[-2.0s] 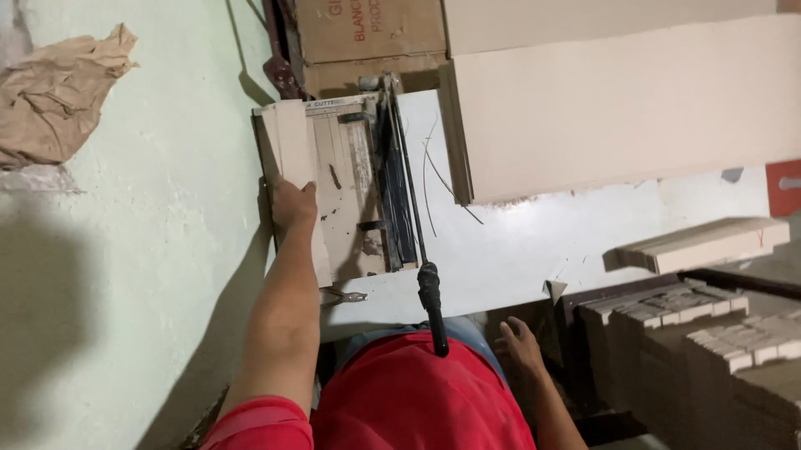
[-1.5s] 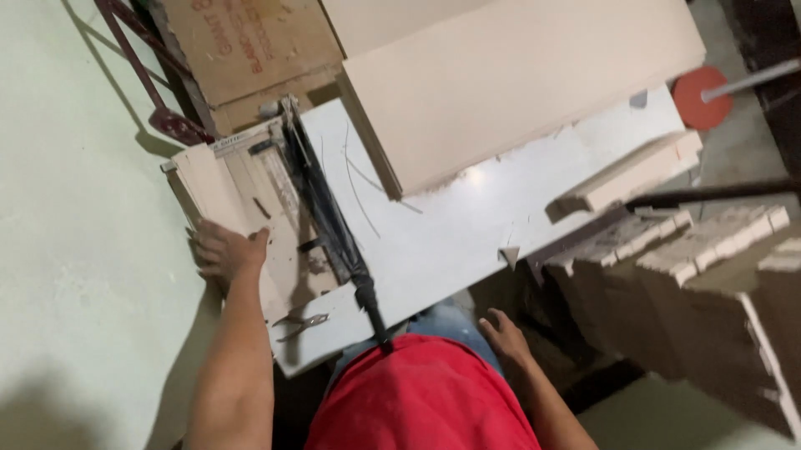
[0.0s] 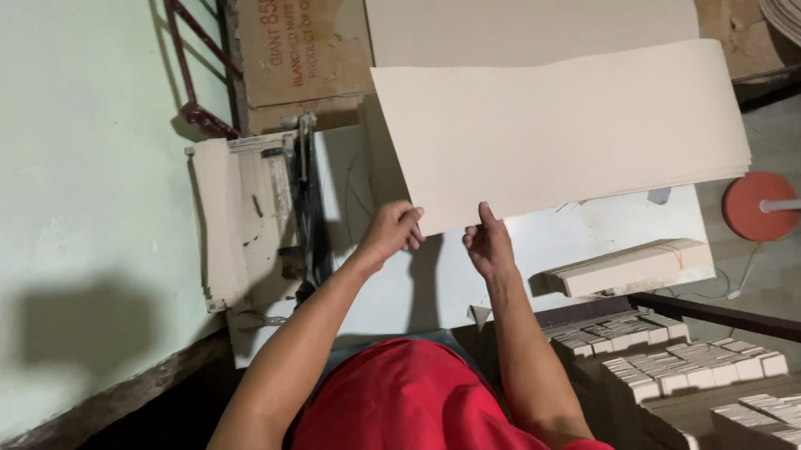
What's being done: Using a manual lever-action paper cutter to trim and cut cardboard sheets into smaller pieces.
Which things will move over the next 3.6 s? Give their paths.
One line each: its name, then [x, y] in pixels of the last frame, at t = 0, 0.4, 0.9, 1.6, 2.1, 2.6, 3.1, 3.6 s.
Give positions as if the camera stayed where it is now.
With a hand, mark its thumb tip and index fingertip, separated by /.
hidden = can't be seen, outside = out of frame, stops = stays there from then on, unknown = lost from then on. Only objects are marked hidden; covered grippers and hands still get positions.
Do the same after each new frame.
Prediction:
paper cutter lever with black handle: [309, 262] [309, 262] [309, 262] [309, 262] [304, 268] [323, 254] [322, 274] [322, 274]
long cardboard sheet: [563, 135] [544, 195] [492, 196] [456, 174] [456, 175] [461, 173] [461, 173] [471, 178]
narrow cardboard strip: hidden hidden hidden hidden hidden [304, 200] [296, 228] [251, 213]
left hand: [419, 210]/[423, 222] [256, 254]/[264, 249] [272, 280]/[277, 275] [302, 250]/[297, 208] [301, 247]/[301, 209] [296, 243]/[298, 208] [314, 267]/[298, 273] [276, 249]/[278, 236]
right hand: [482, 204]/[484, 214] [425, 276]/[428, 284] [357, 271]/[361, 278] [354, 259]/[353, 274] [293, 322]/[317, 287] [325, 319]/[334, 287] [335, 270]/[348, 274] [409, 257]/[416, 269]

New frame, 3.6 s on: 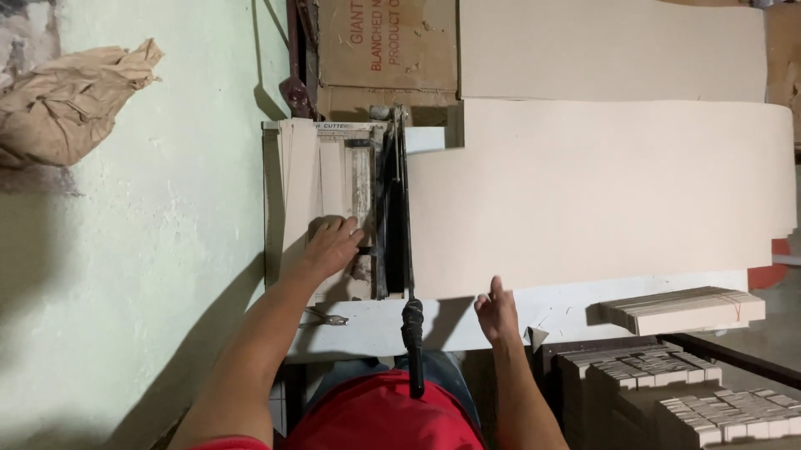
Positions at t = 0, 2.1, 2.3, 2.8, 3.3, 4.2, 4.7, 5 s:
long cardboard sheet: [591, 212] [585, 217] [589, 225] [568, 215] [564, 211] [575, 217] [555, 209] [552, 203]
narrow cardboard strip: hidden [364, 233] [334, 211] [331, 203] [331, 203] hidden hidden hidden
narrow cardboard strip: hidden hidden hidden hidden hidden [345, 216] [336, 203] [336, 203]
left hand: [357, 249]/[359, 235] [369, 291]/[368, 290] [348, 280]/[345, 280] [381, 251]/[382, 216] [383, 253]/[387, 206] [358, 269]/[357, 268] [393, 254]/[387, 205] [387, 254]/[388, 203]
right hand: [495, 277]/[498, 289] [498, 268]/[503, 285] [507, 282]/[508, 295] [469, 274]/[465, 277] [390, 331]/[413, 298] [505, 266]/[506, 278] [465, 271]/[463, 277] [394, 315]/[416, 284]

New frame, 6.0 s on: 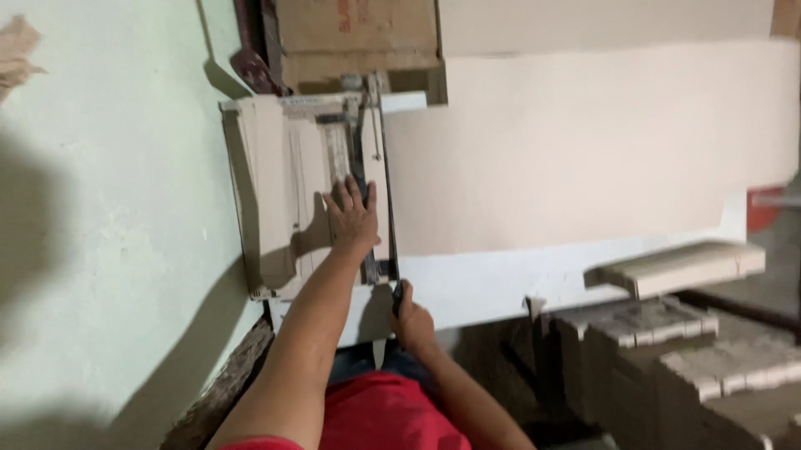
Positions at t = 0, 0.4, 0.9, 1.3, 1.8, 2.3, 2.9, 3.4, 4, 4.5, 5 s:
paper cutter lever with black handle: [393, 245] [400, 273] [399, 275] [399, 275] [399, 275] [399, 275] [391, 244] [402, 274] [402, 274] [398, 271] [396, 253]
long cardboard sheet: [553, 179] [553, 179] [563, 185] [556, 197] [549, 203] [530, 178] [536, 172] [552, 184] [530, 189] [536, 180] [547, 185]
narrow cardboard strip: [377, 181] [379, 190] [324, 202] [321, 194] [321, 194] [321, 194] [321, 194] hidden hidden hidden hidden
narrow cardboard strip: hidden hidden hidden hidden hidden hidden [374, 177] [366, 211] [316, 192] [316, 192] hidden
left hand: [374, 245]/[369, 189] [390, 246]/[382, 201] [340, 253]/[342, 245] [365, 231]/[368, 212] [356, 240]/[356, 219] [378, 249]/[369, 191] [371, 246]/[371, 193] [381, 261]/[376, 251] [361, 224]/[366, 191] [374, 242]/[353, 201] [377, 241]/[376, 188]
right hand: [392, 317]/[406, 288] [388, 323]/[407, 287] [499, 250]/[500, 261] [491, 262]/[491, 271] [480, 273]/[483, 281] [448, 255]/[448, 266] [391, 316]/[403, 284] [487, 252]/[497, 261] [459, 257]/[461, 265] [387, 308]/[410, 276] [387, 327]/[408, 288]

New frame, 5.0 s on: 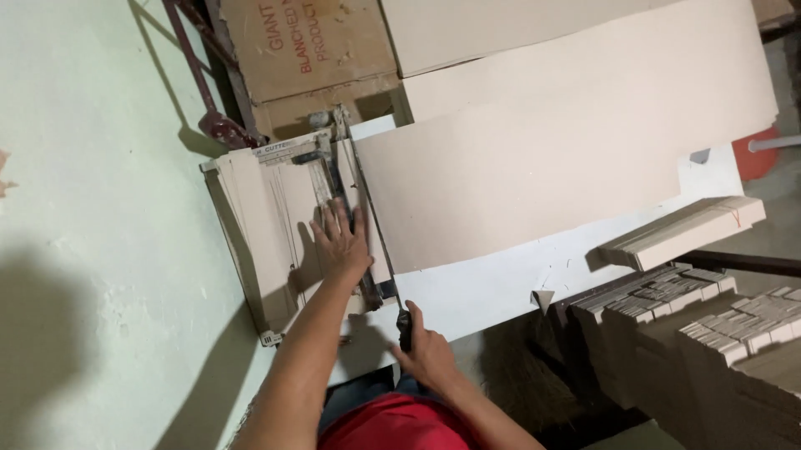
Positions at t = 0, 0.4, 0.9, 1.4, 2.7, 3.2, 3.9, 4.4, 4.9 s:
paper cutter lever with black handle: [390, 269] [393, 289] [393, 289] [391, 279] [397, 292] [397, 292] [397, 292] [389, 276] [396, 292]
long cardboard sheet: [523, 174] [527, 175] [515, 185] [517, 188] [528, 185] [522, 193] [504, 188] stops
narrow cardboard strip: [362, 210] [321, 231] [306, 229] [306, 229] hidden hidden hidden hidden hidden
left hand: [371, 261]/[359, 210] [355, 285]/[352, 285] [365, 261]/[357, 230] [375, 271]/[354, 215] [337, 297]/[339, 294] [349, 263]/[346, 247] [380, 266]/[358, 217] [374, 269]/[358, 218] [383, 260]/[376, 249]
right hand: [393, 344]/[407, 301] [480, 246]/[497, 257] [462, 260]/[459, 265] [393, 334]/[410, 289] [484, 253]/[490, 265] [472, 264]/[472, 269] [451, 265]/[448, 273] [402, 343]/[407, 303] [416, 314]/[422, 292]

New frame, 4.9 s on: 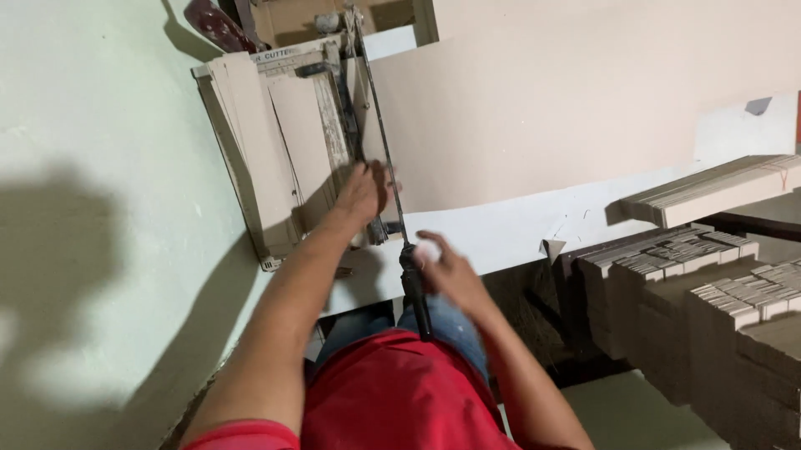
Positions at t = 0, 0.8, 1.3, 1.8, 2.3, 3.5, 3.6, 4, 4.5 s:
paper cutter lever with black handle: [403, 228] [403, 228] [394, 204] [402, 227] stops
long cardboard sheet: [536, 111] [516, 115] [524, 118] [524, 115] [506, 125] [516, 112] [517, 114] [515, 127] [493, 111]
narrow cardboard strip: [373, 144] [315, 151] [315, 151] hidden hidden hidden hidden hidden hidden
narrow cardboard strip: hidden hidden [368, 141] [366, 164] [312, 147] hidden hidden hidden hidden
narrow cardboard strip: hidden hidden hidden hidden hidden [369, 143] [364, 168] [318, 155] [316, 144]
left hand: [389, 193]/[383, 181] [381, 201]/[363, 155] [376, 200]/[364, 148] [384, 198]/[384, 179] [352, 197]/[352, 176] [374, 181]/[377, 180] [383, 218]/[372, 219] [342, 205]/[338, 198] [388, 202]/[361, 144]
right hand: [422, 251]/[430, 229] [456, 201]/[454, 209] [405, 267]/[412, 240] [470, 204]/[485, 207] [466, 208]/[468, 212] [434, 236]/[432, 225] [471, 205]/[480, 210] [499, 201]/[502, 213] [443, 221]/[445, 227]

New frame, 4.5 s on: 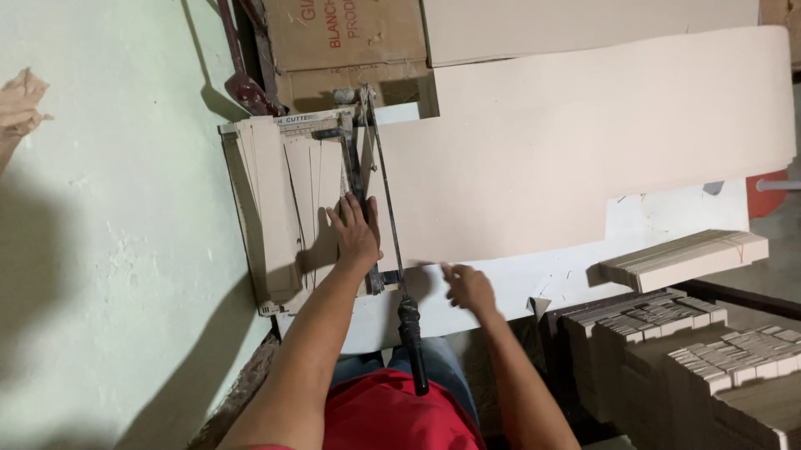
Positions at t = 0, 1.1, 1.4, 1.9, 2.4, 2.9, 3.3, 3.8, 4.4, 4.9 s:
long cardboard sheet: [488, 184] [497, 187] [497, 187] [511, 193] [539, 199] [564, 204] [535, 211] [495, 196] [483, 180] [475, 175]
narrow cardboard strip: hidden [334, 198] [324, 204] [310, 208] hidden hidden hidden hidden hidden hidden
left hand: [389, 256]/[368, 202] [349, 257]/[349, 256] [331, 245]/[342, 238] [330, 254]/[331, 234] [349, 310]/[345, 280] [342, 358]/[337, 336] [351, 335]/[343, 312] [366, 319]/[360, 302] [374, 239]/[371, 203] [375, 243]/[373, 200]
right hand: [440, 277]/[442, 282] [476, 277]/[477, 276] [488, 273]/[500, 275] [554, 251]/[573, 240] unknown

